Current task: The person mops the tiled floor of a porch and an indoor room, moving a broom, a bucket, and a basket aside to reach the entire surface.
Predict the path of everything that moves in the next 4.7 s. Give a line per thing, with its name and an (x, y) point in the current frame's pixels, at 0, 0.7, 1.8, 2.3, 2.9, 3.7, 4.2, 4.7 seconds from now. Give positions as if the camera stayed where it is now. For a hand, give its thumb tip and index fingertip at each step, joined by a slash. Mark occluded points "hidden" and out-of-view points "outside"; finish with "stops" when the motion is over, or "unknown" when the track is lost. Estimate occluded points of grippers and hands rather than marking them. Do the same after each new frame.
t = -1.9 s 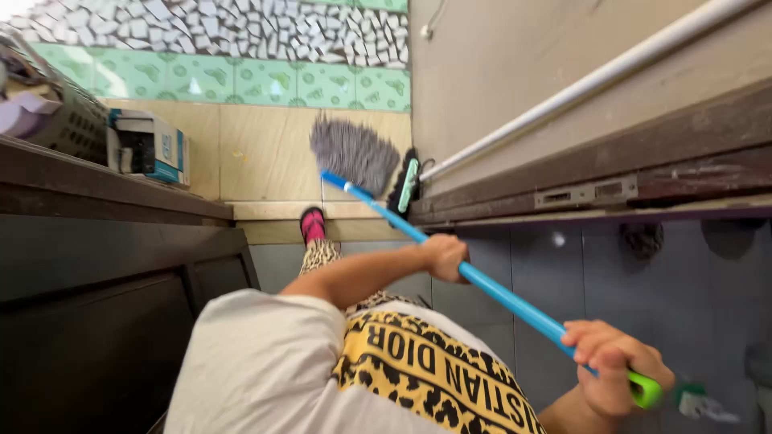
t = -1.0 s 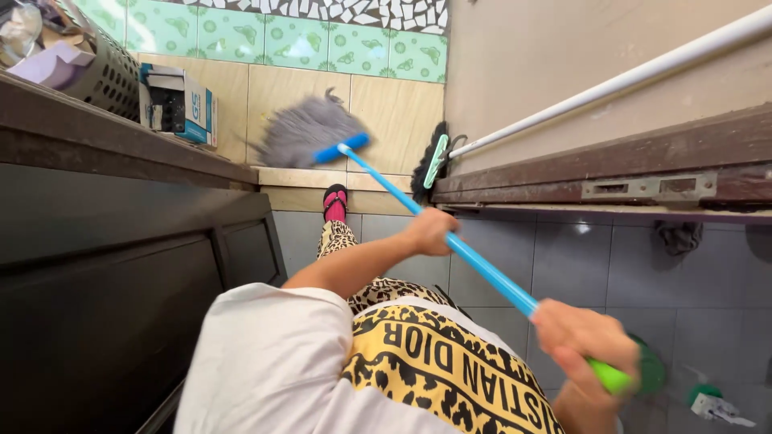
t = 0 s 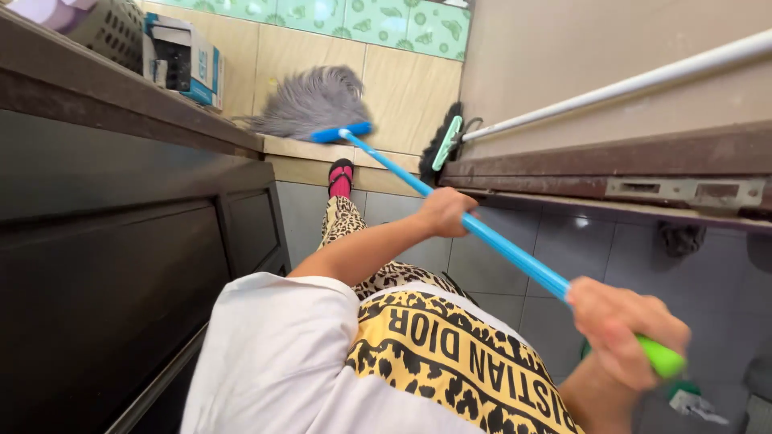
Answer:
blue-handled gray string mop: (413, 181) (413, 125) outside outside outside outside outside outside
left hand: (475, 220)/(464, 218) (452, 179)/(445, 173) outside outside outside outside outside outside
right hand: (619, 333)/(608, 338) (529, 267)/(525, 274) outside outside outside outside outside outside

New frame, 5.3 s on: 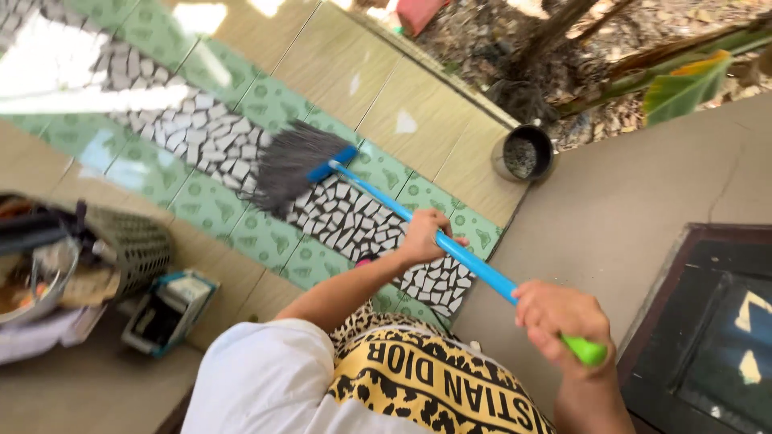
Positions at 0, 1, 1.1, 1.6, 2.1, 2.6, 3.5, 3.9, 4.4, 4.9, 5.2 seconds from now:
blue-handled gray string mop: (397, 209) (516, 369) (522, 400) (413, 345) (143, 231) (178, 227) (161, 246) (380, 345) (417, 415) (249, 256) (183, 199)
left hand: (466, 246)/(444, 239) (532, 430)/(523, 408) outside (454, 369)/(445, 360) (231, 240)/(225, 238) (285, 253)/(275, 250) (256, 245)/(249, 238) (450, 376)/(445, 371) outside (323, 268)/(317, 262) (271, 231)/(261, 221)
right hand: (532, 334)/(545, 342) outside outside outside (207, 335)/(219, 341) (287, 330)/(292, 328) (269, 335)/(261, 337) outside outside outside (271, 311)/(283, 323)

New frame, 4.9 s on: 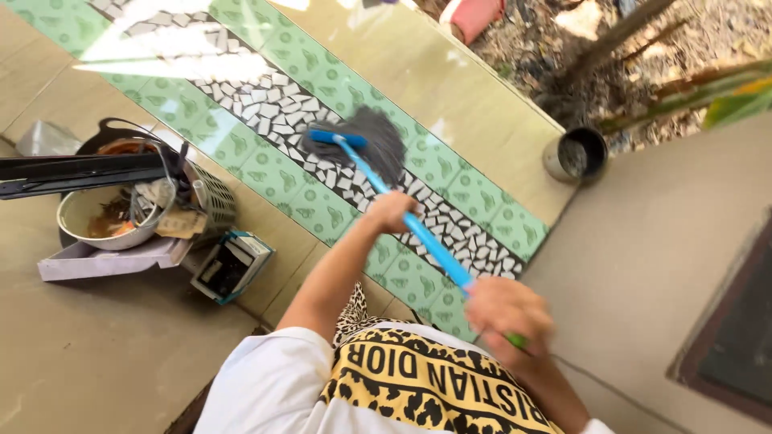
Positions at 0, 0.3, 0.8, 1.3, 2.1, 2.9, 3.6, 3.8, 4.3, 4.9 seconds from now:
blue-handled gray string mop: (379, 184) (315, 136) (477, 153) (519, 53) outside outside (211, 32) (299, 65) (314, 85) (253, 86)
left hand: (415, 222)/(408, 217) (367, 185)/(360, 175) (523, 216)/(514, 210) (519, 135)/(504, 129) (343, 13)/outside (347, 2)/(341, 7) (298, 65)/(286, 61) (396, 84)/(388, 87) (391, 94)/(380, 96) (342, 112)/(332, 103)
right hand: (480, 323)/(488, 325) (407, 228)/(416, 240) (603, 255)/(597, 263) (537, 109)/(561, 116) outside outside (337, 33)/(343, 32) (484, 3)/(491, 25) (477, 20)/(479, 39) (389, 99)/(399, 97)

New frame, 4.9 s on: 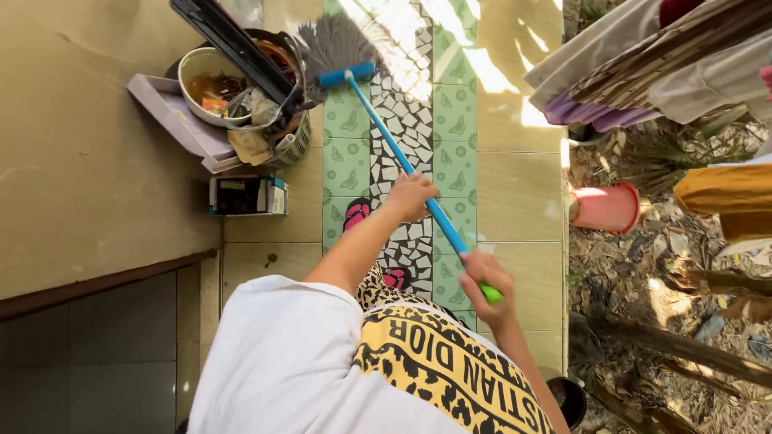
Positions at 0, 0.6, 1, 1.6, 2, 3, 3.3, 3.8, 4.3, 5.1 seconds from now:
blue-handled gray string mop: (393, 146) (430, 185) (365, 45) outside outside outside outside outside outside outside
left hand: (431, 214)/(432, 201) (480, 240)/(466, 233) (393, 108)/(396, 101) (417, 83)/(404, 78) outside outside outside outside outside outside
right hand: (463, 276)/(471, 284) (576, 325)/(562, 335) (405, 117)/(411, 128) (400, 66)/(419, 73) outside outside outside outside outside outside

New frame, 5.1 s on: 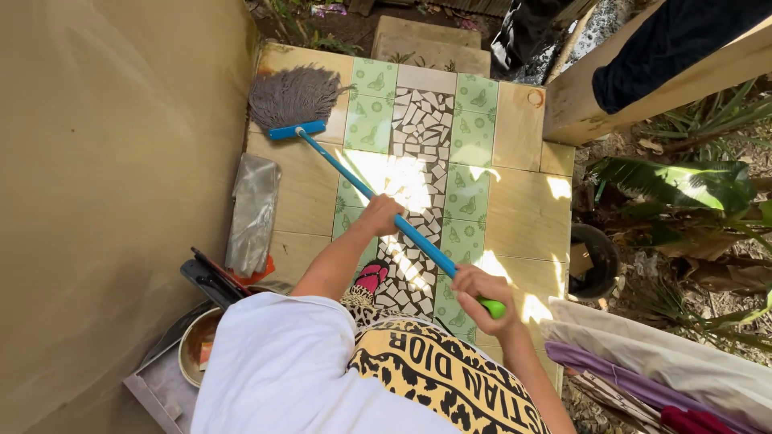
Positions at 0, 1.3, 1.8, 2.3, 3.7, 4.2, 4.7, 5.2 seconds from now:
blue-handled gray string mop: (362, 188) (445, 185) (507, 191) (514, 340) outside outside outside outside
left hand: (398, 225)/(395, 221) (478, 227)/(483, 223) (491, 244)/(508, 228) (525, 402)/(519, 382) outside outside outside outside
right hand: (461, 294)/(471, 306) (515, 289)/(519, 306) (501, 266)/(506, 282) outside outside outside outside outside

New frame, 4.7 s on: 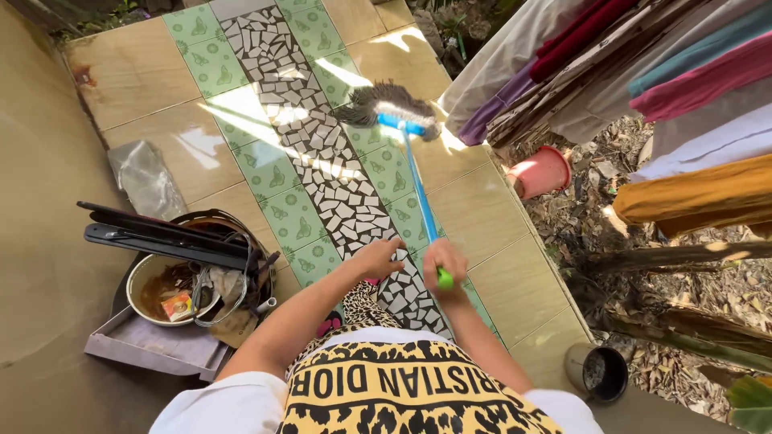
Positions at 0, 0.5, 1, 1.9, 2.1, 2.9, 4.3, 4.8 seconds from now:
blue-handled gray string mop: (420, 189) (449, 165) (445, 228) (431, 212) (417, 176) (450, 161) (468, 416) (423, 421)
left hand: (403, 270)/(404, 248) (400, 270)/(399, 249) (474, 301)/(475, 291) (470, 272)/(467, 261) (442, 228)/(445, 217) (412, 246)/(410, 225) outside outside
right hand: (430, 251)/(436, 264) (456, 230)/(463, 242) (506, 334)/(505, 346) (538, 328)/(531, 334) (487, 270)/(484, 278) (500, 241)/(501, 242) unknown

